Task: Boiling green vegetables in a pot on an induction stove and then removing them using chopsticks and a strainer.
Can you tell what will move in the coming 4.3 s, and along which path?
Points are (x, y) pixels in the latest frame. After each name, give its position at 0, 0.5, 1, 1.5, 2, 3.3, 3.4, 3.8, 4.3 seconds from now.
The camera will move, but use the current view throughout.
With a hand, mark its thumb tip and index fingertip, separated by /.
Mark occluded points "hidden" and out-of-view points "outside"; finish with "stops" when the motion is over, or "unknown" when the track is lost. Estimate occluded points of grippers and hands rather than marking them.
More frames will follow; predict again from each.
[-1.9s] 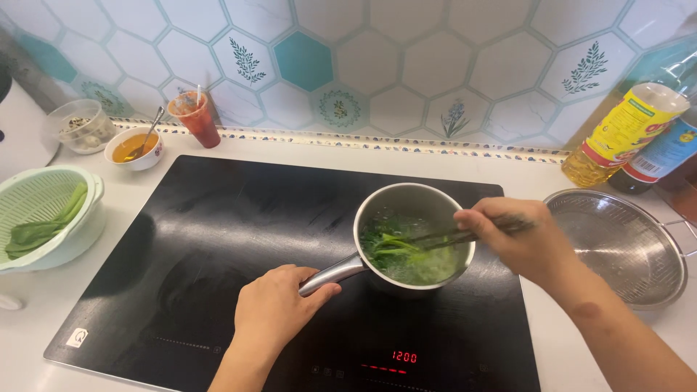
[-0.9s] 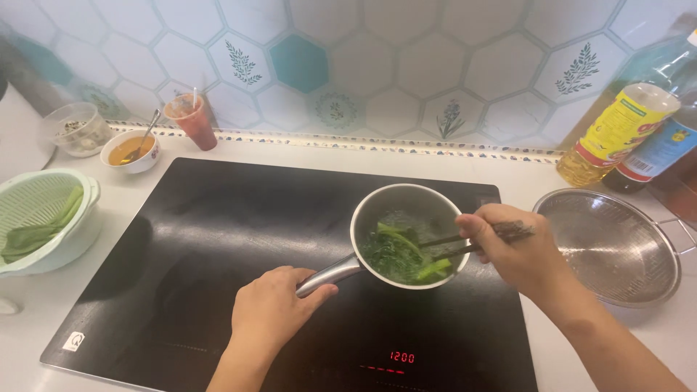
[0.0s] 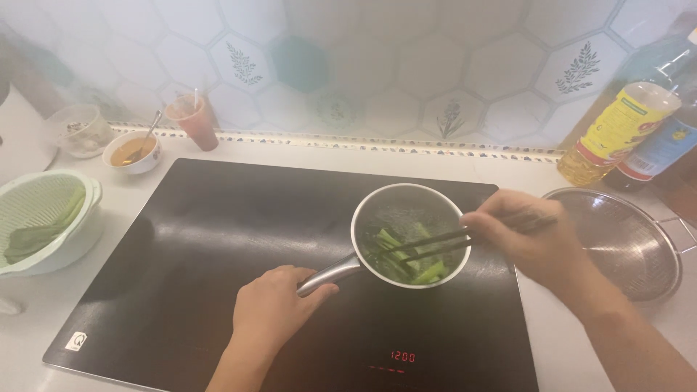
pair of dark chopsticks: (468, 234) (476, 223) (476, 215) (472, 226) (483, 212) (461, 232) (454, 234) (439, 242) (477, 220)
left hand: (332, 290)/(317, 276) (395, 379)/(376, 367) (387, 347)/(366, 338) (329, 288)/(310, 276) (330, 289)/(313, 271) stops
right hand: (473, 221)/(470, 220) (484, 203)/(480, 208) (487, 201)/(484, 203) (478, 206)/(471, 213) (485, 199)/(484, 201) (446, 236)/(448, 231) (447, 235)/(451, 232) (436, 235)/(436, 236) (477, 192)/(470, 206)

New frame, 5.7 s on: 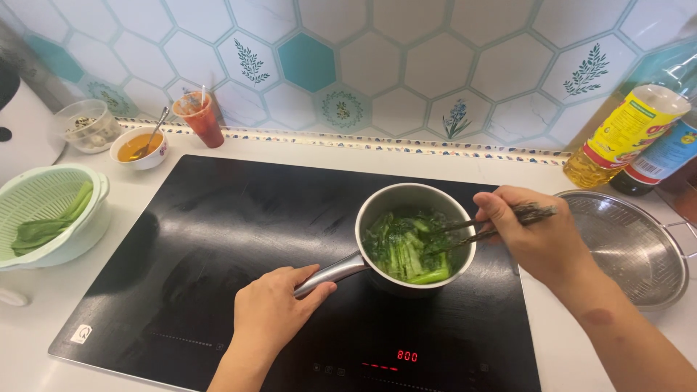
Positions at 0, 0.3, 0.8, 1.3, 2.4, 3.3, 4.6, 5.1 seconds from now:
pair of dark chopsticks: (485, 226) (478, 224) (441, 234) (484, 243) (485, 242) (508, 225) (462, 233) (478, 230)
left hand: (331, 285)/(314, 267) (331, 286)/(314, 266) (331, 287)/(314, 267) (331, 287)/(315, 267) (331, 287)/(313, 266) (381, 243)/(373, 241) (340, 285)/(317, 279) (339, 284)/(317, 276)
right hand: (484, 201)/(478, 210) (466, 210)/(468, 211) (439, 230)/(440, 228) (483, 205)/(481, 230) (499, 223)/(488, 244) (580, 181)/(525, 221) (458, 224)/(450, 225) (469, 215)/(467, 218)

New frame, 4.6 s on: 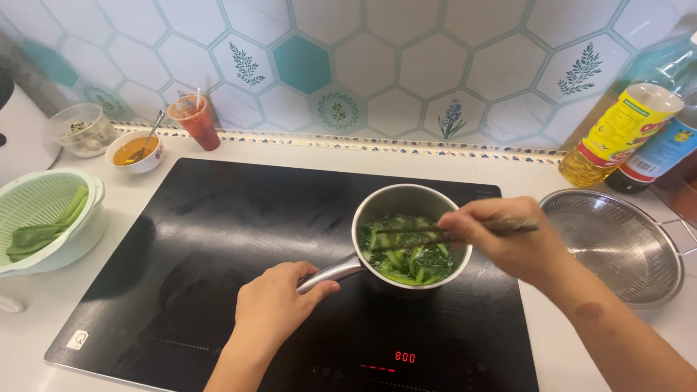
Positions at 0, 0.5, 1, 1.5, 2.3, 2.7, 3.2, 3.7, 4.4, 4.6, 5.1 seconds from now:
pair of dark chopsticks: (455, 232) (471, 229) (461, 242) (465, 233) (491, 224) (492, 220) (487, 217) (486, 214) (452, 242) (475, 223) (471, 227)
right hand: (450, 224)/(443, 224) (462, 214)/(460, 218) (450, 235)/(449, 237) (454, 221)/(458, 229) (487, 195)/(478, 207) (478, 200)/(473, 207) (467, 202)/(466, 208) (477, 199)/(482, 208) (447, 238)/(447, 230) (477, 207)/(474, 210) (474, 201)/(464, 210)

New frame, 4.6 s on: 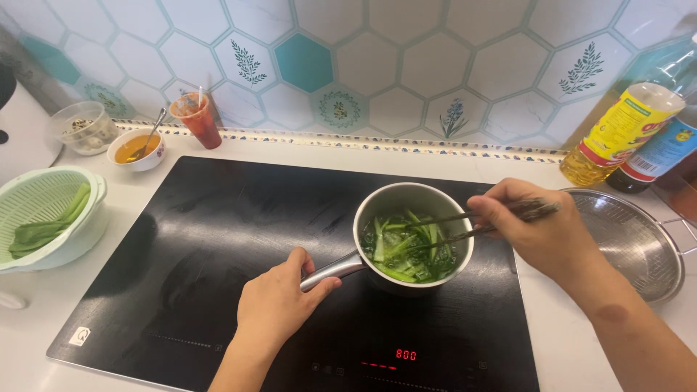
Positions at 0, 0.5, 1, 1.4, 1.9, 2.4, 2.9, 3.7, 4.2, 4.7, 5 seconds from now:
pair of dark chopsticks: (477, 221) (473, 225) (470, 226) (465, 233) (436, 230) (473, 216) (463, 240) (486, 226) (468, 220) (465, 227) (477, 218)
right hand: (479, 205)/(476, 207) (476, 198)/(465, 208) (467, 194)/(463, 214) (460, 211)/(454, 222) (440, 213)/(432, 221) (462, 202)/(461, 205) (465, 216)/(454, 224) (483, 203)/(475, 212) (468, 201)/(459, 208) (464, 205)/(458, 219) (464, 201)/(472, 206)

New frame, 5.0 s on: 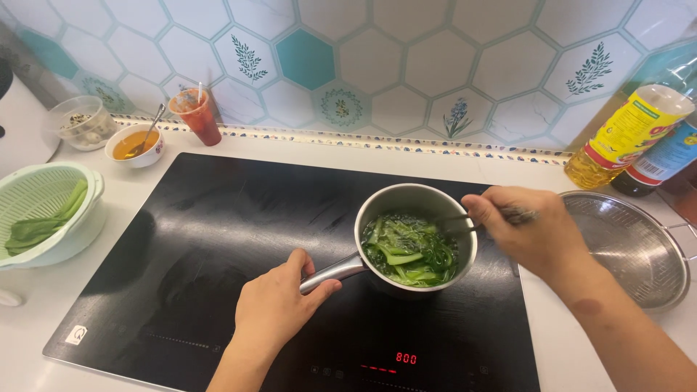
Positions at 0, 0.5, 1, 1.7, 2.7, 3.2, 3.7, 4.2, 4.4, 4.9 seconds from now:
pair of dark chopsticks: (481, 221) (481, 239) (483, 219) (471, 247) (481, 226) (462, 240) (485, 219) (471, 239) (461, 240) (474, 231)
right hand: (468, 204)/(476, 209) (485, 204)/(475, 226) (484, 197)/(477, 201) (463, 222)/(463, 246) (467, 207)/(474, 213) (467, 211)/(459, 228) (491, 192)/(481, 206) (475, 215)/(468, 228) (466, 222)/(462, 229) (468, 213)/(474, 219)

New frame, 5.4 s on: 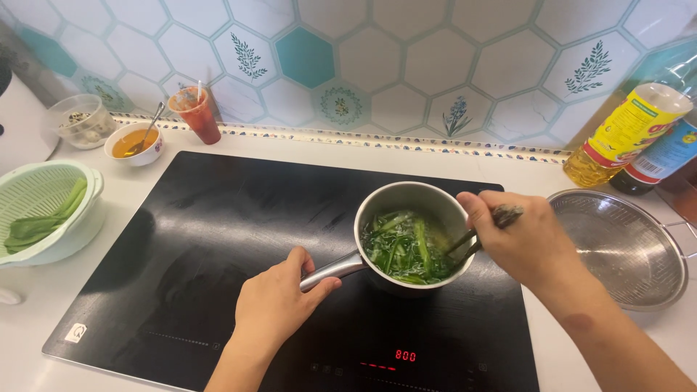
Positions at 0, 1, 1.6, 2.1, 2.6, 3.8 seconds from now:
pair of dark chopsticks: (479, 236) (505, 213) (476, 228) (482, 219) (483, 221) (457, 241)
right hand: (464, 201)/(471, 221) (506, 178)/(497, 198) (480, 199)/(470, 216) (488, 196)/(479, 204) (486, 193)/(479, 210) (465, 217)/(461, 230)

